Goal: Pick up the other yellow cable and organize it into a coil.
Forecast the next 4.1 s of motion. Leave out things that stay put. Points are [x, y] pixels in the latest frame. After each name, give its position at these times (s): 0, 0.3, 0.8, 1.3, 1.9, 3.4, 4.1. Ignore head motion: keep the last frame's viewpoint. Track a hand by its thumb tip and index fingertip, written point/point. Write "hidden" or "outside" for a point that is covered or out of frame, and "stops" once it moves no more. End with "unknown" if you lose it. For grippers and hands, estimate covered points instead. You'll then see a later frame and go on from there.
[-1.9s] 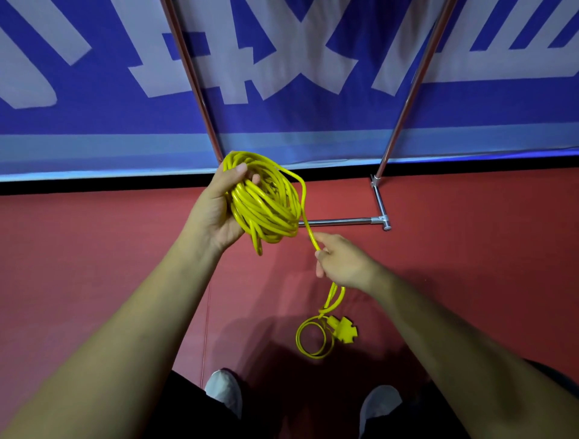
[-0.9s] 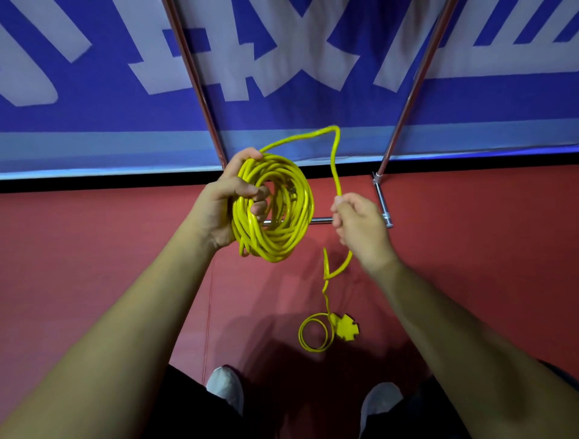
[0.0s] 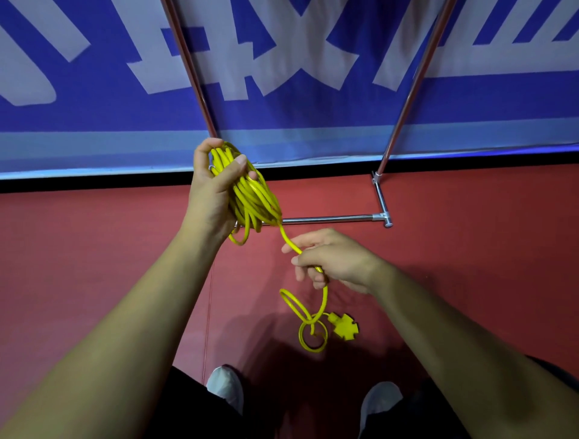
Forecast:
yellow extension cord: [248, 192] [249, 195] [276, 228] [289, 251] [285, 222] [286, 224] [242, 195]
left hand: [247, 161]/[227, 146] [252, 162]/[232, 147] [304, 225]/[301, 202] [308, 251]/[319, 217] [265, 200]/[289, 165] [273, 203]/[295, 171] [222, 166]/[203, 154]
right hand: [295, 261]/[283, 253] [294, 285]/[271, 253] [311, 252]/[296, 250] [318, 227]/[328, 219] [354, 190]/[358, 196] [335, 210]/[336, 222] [305, 261]/[289, 253]

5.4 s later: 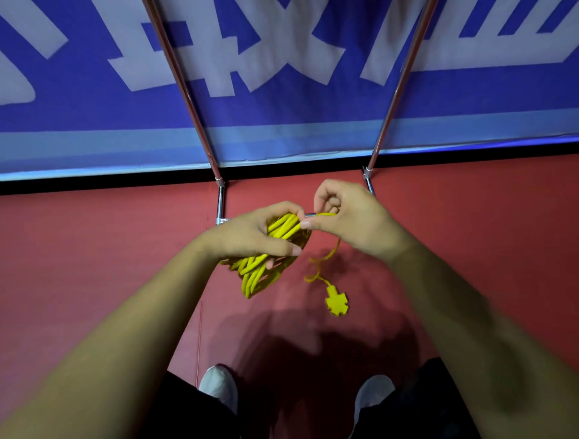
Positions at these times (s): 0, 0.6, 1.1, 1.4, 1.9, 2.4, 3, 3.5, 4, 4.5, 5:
yellow extension cord: [270, 255] [276, 241] [258, 190] [243, 189] [228, 191] [229, 197] [267, 255] [274, 233] [270, 223] [275, 238] [298, 243]
left hand: [298, 253]/[304, 224] [270, 205]/[297, 182] [231, 158]/[234, 147] [218, 153]/[210, 145] [219, 150]/[206, 141] [253, 180]/[245, 166] [290, 248]/[297, 221] [253, 210]/[278, 181] [242, 204]/[267, 171] [244, 214]/[281, 181] [282, 234]/[297, 183]
right hand: [303, 224]/[316, 212] [331, 196]/[329, 200] [331, 238]/[332, 247] [306, 259]/[301, 266] [271, 276]/[261, 270] [285, 270]/[263, 262] [298, 222]/[311, 210] [323, 203]/[327, 200] [298, 209]/[290, 186] [301, 219]/[292, 207] [306, 226]/[298, 208]

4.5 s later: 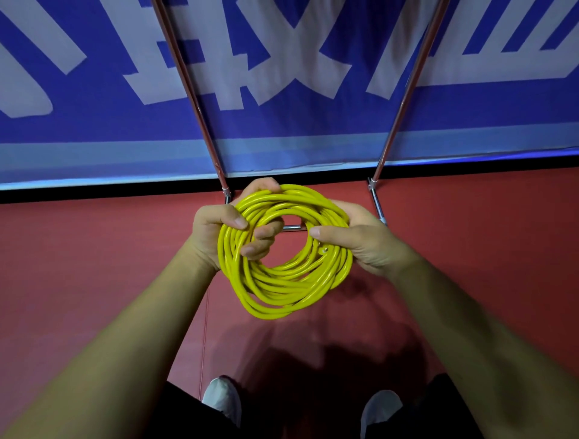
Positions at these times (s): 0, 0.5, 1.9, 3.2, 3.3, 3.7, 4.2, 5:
yellow extension cord: [285, 251] [307, 255] [278, 236] [285, 243] [288, 245] [300, 246] [295, 256] [293, 259]
left hand: [255, 227]/[292, 195] [291, 246]/[307, 196] [273, 218]/[265, 197] [286, 223]/[276, 202] [289, 225]/[278, 205] [297, 230]/[288, 208] [290, 237]/[289, 210] [293, 242]/[294, 212]
right hand: [311, 232]/[301, 220] [315, 239]/[307, 220] [330, 206]/[334, 219] [290, 246]/[303, 242] [292, 247]/[306, 242] [302, 246]/[321, 241] [314, 264]/[311, 194] [306, 230]/[304, 207]

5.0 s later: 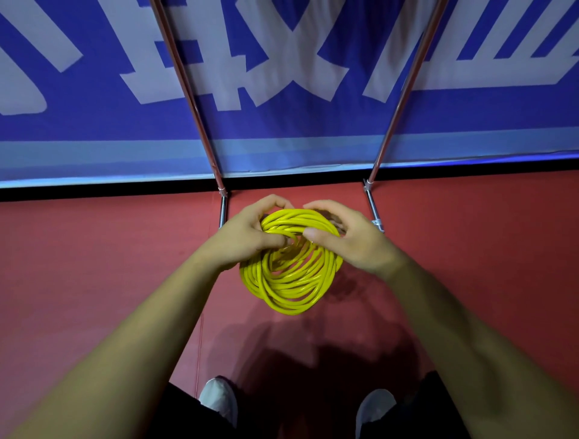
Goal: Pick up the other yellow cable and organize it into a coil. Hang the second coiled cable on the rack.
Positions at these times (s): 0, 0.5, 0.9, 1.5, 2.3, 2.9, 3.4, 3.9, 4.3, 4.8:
yellow extension cord: [291, 261] [296, 248] [316, 93] outside outside outside outside outside outside outside
left hand: [292, 244]/[293, 215] [298, 226]/[292, 192] [318, 49]/outside outside outside outside outside outside outside outside
right hand: [305, 233]/[303, 209] [307, 226]/[312, 192] [342, 32]/outside outside outside outside outside outside outside outside

